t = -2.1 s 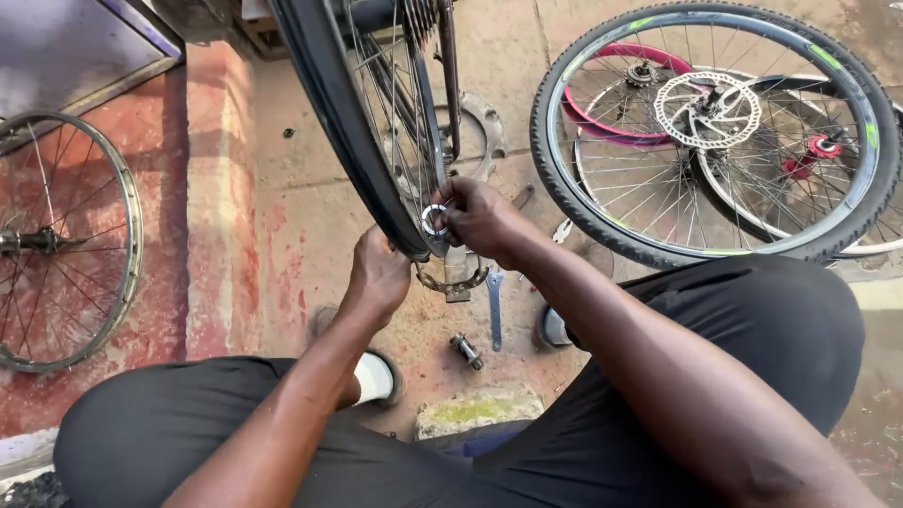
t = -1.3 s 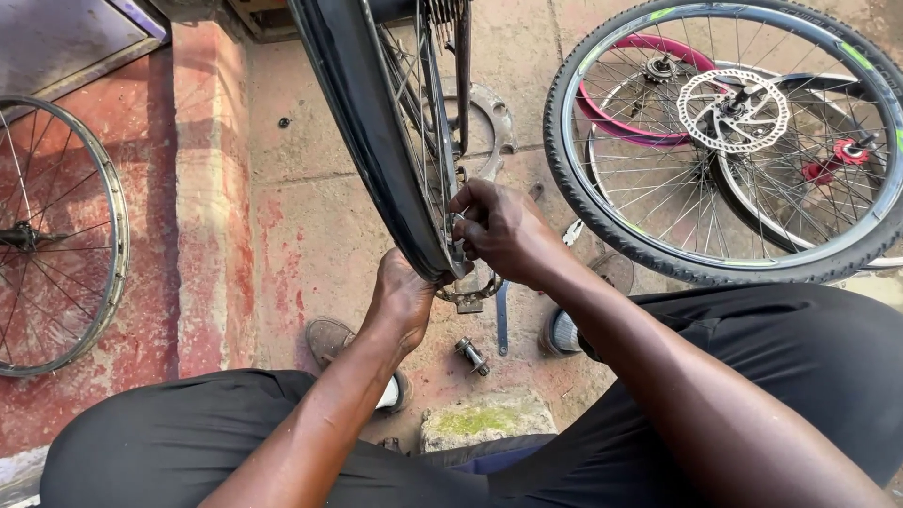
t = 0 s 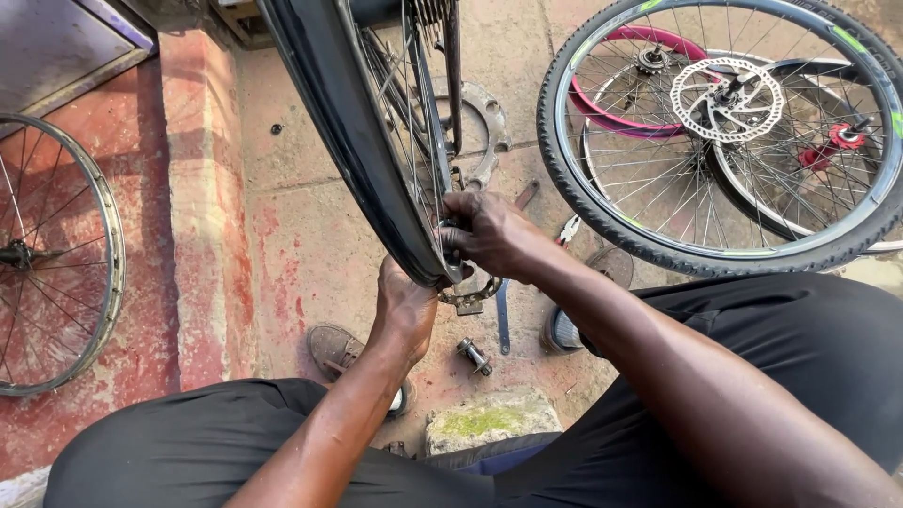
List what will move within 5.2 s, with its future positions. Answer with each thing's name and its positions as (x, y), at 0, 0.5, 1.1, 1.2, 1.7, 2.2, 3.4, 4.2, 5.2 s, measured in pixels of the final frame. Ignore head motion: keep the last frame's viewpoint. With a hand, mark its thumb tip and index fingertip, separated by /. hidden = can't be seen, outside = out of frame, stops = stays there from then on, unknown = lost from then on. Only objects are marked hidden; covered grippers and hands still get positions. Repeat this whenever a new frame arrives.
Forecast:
black-rimmed bicycle wheel with sprockets: (365, 116) (358, 119) (349, 116) (337, 120) (325, 115) (334, 117) (327, 123) (335, 119) (336, 117)
left hand: (450, 254)/(441, 239) (454, 243)/(444, 230) (434, 228)/(431, 214) (434, 229)/(431, 215) (429, 232)/(431, 215) (429, 238)/(435, 220) (433, 234)/(438, 218) (421, 233)/(427, 219) (425, 237)/(429, 223)
right hand: (428, 235)/(439, 238) (432, 237)/(440, 238) (465, 217)/(454, 210) (452, 227)/(442, 219) (445, 229)/(427, 225) (440, 235)/(437, 235) (449, 232)/(447, 224) (439, 239)/(448, 226) (450, 237)/(442, 228)

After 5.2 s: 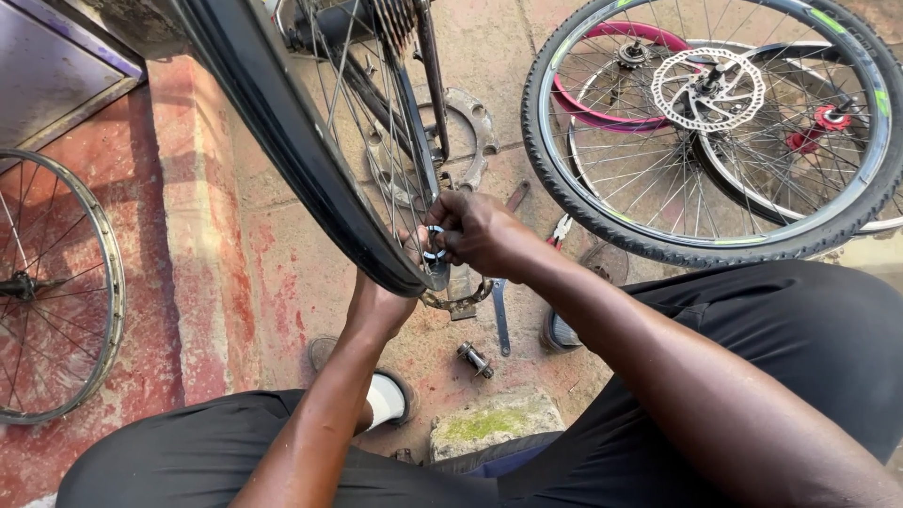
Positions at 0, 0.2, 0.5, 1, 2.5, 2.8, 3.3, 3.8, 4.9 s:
round silver spoke wrench: (433, 241) (431, 240) (427, 239) (451, 235) (430, 234) (427, 235) (425, 233) (427, 238) (437, 240)

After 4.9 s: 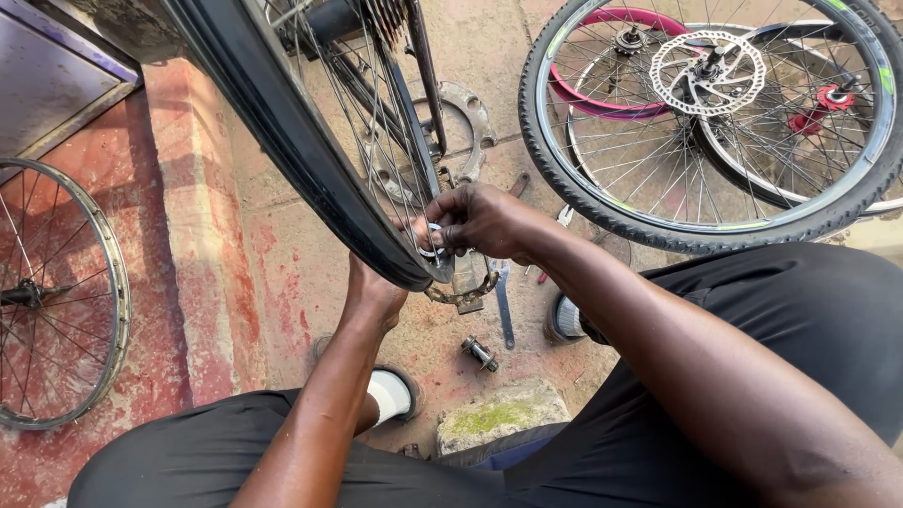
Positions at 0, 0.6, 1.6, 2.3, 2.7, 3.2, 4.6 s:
round silver spoke wrench: (429, 240) (441, 221) (426, 238) (425, 236) (428, 231) (441, 230) (421, 236)
black-rimmed bicycle wheel with sprockets: hidden (291, 119) (294, 127) (287, 125) (287, 122) (331, 120) (295, 126)
right hand: (429, 245)/(425, 233) (447, 216)/(438, 207) (438, 232)/(417, 230) (424, 235)/(411, 230) (436, 228)/(415, 220) (448, 220)/(448, 223) (427, 235)/(422, 230)

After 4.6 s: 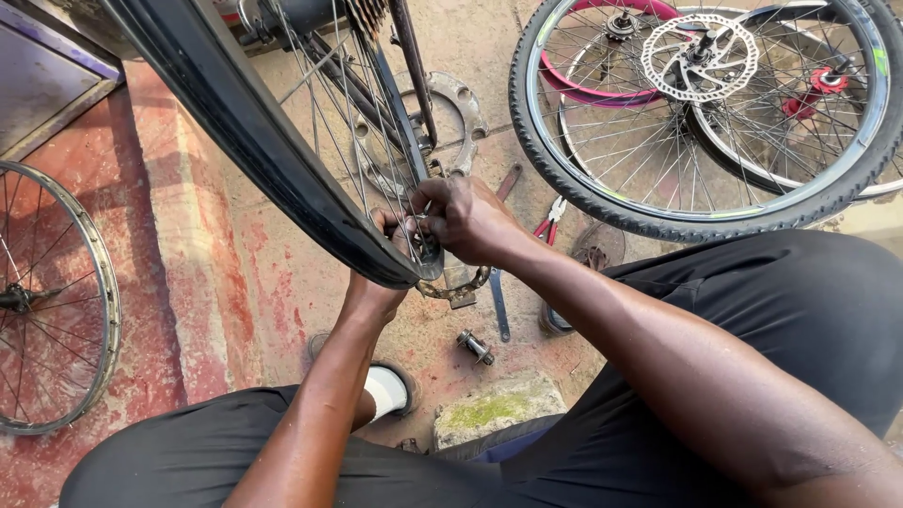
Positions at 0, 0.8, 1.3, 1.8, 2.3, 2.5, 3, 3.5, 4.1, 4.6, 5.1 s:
round silver spoke wrench: (416, 227) (430, 215) (423, 227) stops
black-rimmed bicycle wheel with sprockets: (288, 116) (291, 118) (291, 122) (308, 125) (307, 123) (303, 125) (302, 125) (294, 126) (298, 123) (300, 125) (293, 122)
left hand: (405, 219)/(404, 223) (417, 220)/(419, 211) (419, 221)/(419, 210) (419, 222)/(416, 210) (423, 225)/(419, 211) (423, 225)/(419, 209) (424, 228)/(420, 211) (427, 230)/(420, 212) (430, 230)/(422, 210) (434, 230)/(424, 206) (426, 234)/(416, 208)
right hand: (422, 227)/(417, 221) (437, 211)/(428, 205) (424, 221)/(420, 216) (428, 216)/(426, 217) (426, 216)/(425, 212) (439, 212)/(426, 212) (441, 208)/(420, 207) (435, 208)/(409, 214) (436, 212)/(416, 217) (435, 218)/(417, 224) (434, 211)/(417, 212)

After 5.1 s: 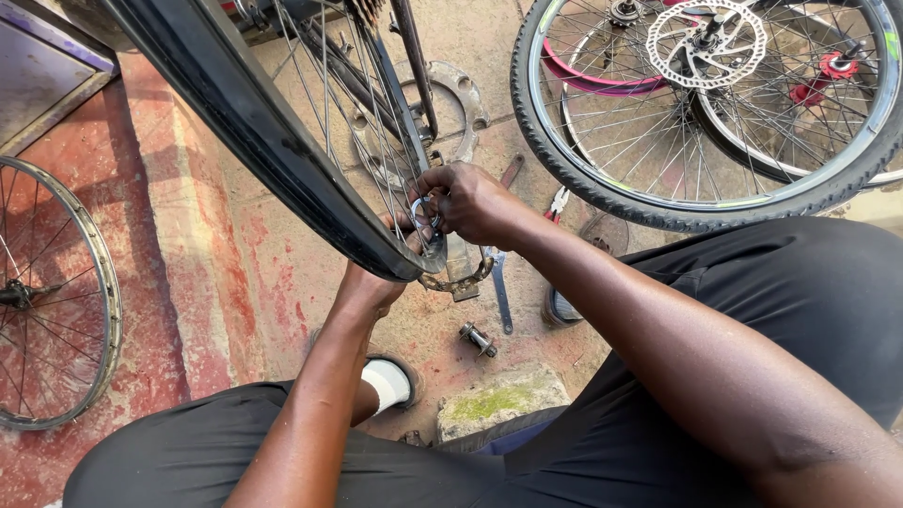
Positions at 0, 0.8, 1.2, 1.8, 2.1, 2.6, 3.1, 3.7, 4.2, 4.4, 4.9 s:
black-rimmed bicycle wheel with sprockets: (289, 110) (292, 111) (293, 114) (296, 112) (296, 110) (305, 115) (306, 117) (301, 118) (293, 97) (292, 96) (277, 100)
left hand: (425, 225)/(414, 199) (423, 228)/(411, 198) (426, 226)/(414, 194) (430, 226)/(417, 191) (430, 219)/(416, 181) (436, 222)/(421, 183) (436, 224)/(420, 183) (441, 227)/(426, 183) (435, 244)/(421, 198) (429, 258)/(416, 213) (430, 251)/(436, 239)
right hand: (433, 202)/(415, 203) (432, 209)/(419, 200) (430, 209)/(419, 197) (436, 216)/(422, 210) (431, 211)/(418, 203) (434, 211)/(429, 200) (431, 211)/(429, 198) (421, 217)/(421, 203) (418, 207)/(410, 198) (413, 209)/(408, 200) (412, 214)/(411, 207)

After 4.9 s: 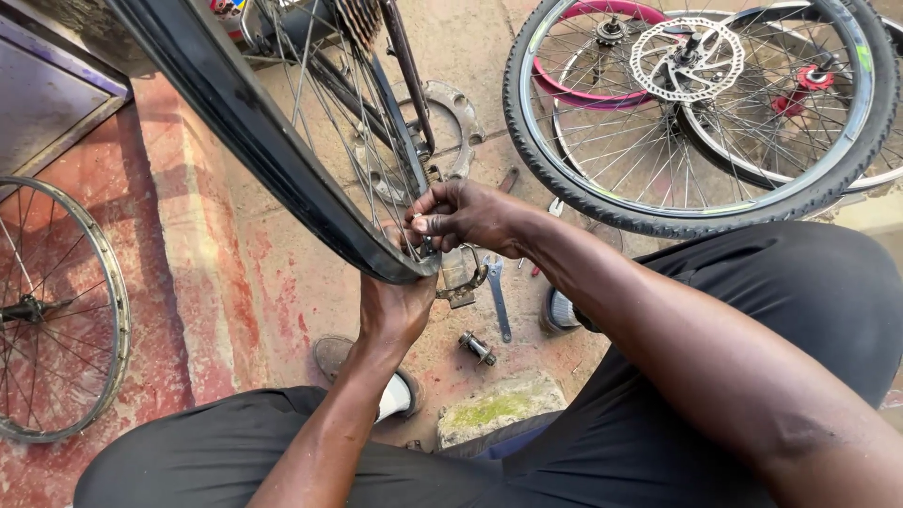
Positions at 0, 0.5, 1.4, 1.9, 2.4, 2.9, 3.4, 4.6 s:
black-rimmed bicycle wheel with sprockets: (286, 119) (284, 115) (308, 130) (303, 122) (301, 120) (276, 100) stops
left hand: (431, 258)/(437, 247) (432, 256)/(439, 242) (417, 223)/(420, 212) (415, 221)/(419, 216) (411, 219)/(419, 213) (408, 225)/(415, 220) (401, 226)/(412, 223) (418, 226)/(421, 222)
right hand: (413, 223)/(413, 218) (406, 223)/(413, 213) (433, 218)/(425, 211) (426, 227)/(417, 218) (423, 219)/(416, 214) (423, 228)/(415, 222) (423, 233)/(418, 225) (434, 216)/(430, 211)

